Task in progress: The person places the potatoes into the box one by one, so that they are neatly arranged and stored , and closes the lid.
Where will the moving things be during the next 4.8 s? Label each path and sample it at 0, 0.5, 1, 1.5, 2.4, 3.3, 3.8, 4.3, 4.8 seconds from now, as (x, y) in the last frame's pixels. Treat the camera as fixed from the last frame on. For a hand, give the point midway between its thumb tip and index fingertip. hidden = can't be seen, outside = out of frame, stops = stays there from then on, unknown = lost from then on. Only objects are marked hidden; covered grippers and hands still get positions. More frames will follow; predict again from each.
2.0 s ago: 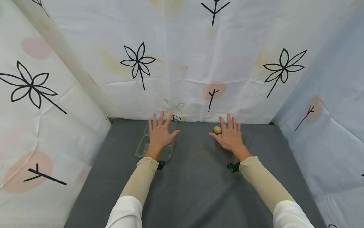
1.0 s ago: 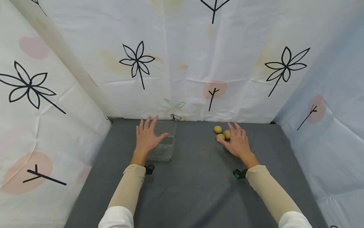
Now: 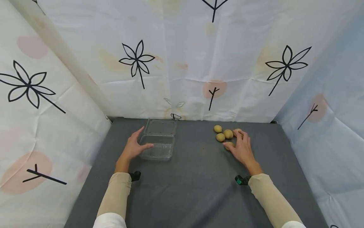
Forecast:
yellow potato: (229, 146) (229, 146) (229, 146) (229, 146) (230, 145) (230, 143) (229, 140) (225, 139) (222, 138)
left hand: (147, 136) (144, 139) (140, 140) (140, 142) (142, 145) (143, 145) (143, 145) (140, 144) (139, 144)
right hand: (230, 138) (230, 141) (229, 142) (229, 145) (229, 145) (230, 143) (229, 140) (225, 139) (221, 139)

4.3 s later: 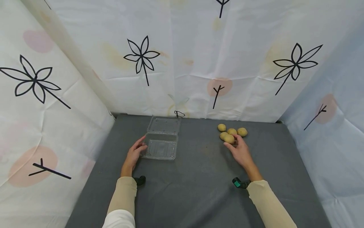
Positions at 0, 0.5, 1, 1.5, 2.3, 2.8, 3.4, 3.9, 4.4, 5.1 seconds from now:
yellow potato: (229, 139) (226, 138) (223, 139) (217, 138) (210, 137) (204, 136) (198, 134) (191, 135) (183, 136) (176, 137)
right hand: (229, 139) (225, 139) (222, 139) (215, 138) (209, 137) (203, 137) (196, 134) (189, 135) (181, 137) (174, 138)

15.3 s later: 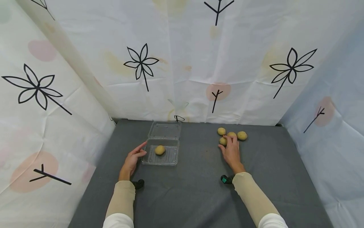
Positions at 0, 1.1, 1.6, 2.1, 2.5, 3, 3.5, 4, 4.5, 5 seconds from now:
yellow potato: (224, 141) (224, 141) (225, 139) (222, 137) (218, 137) (212, 138) (205, 139) (196, 138) (188, 139) (181, 138)
right hand: (221, 141) (222, 140) (222, 137) (220, 135) (217, 135) (209, 137) (202, 138) (192, 138) (185, 139) (178, 138)

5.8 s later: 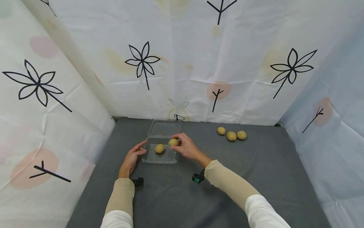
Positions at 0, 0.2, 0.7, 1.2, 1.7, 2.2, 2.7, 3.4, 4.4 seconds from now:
yellow potato: (173, 142) (173, 143) (171, 143) (170, 144) (169, 144) (169, 145) (166, 154) stops
right hand: (170, 143) (170, 143) (168, 144) (166, 144) (165, 144) (165, 144) (167, 144) (167, 138) (175, 136)

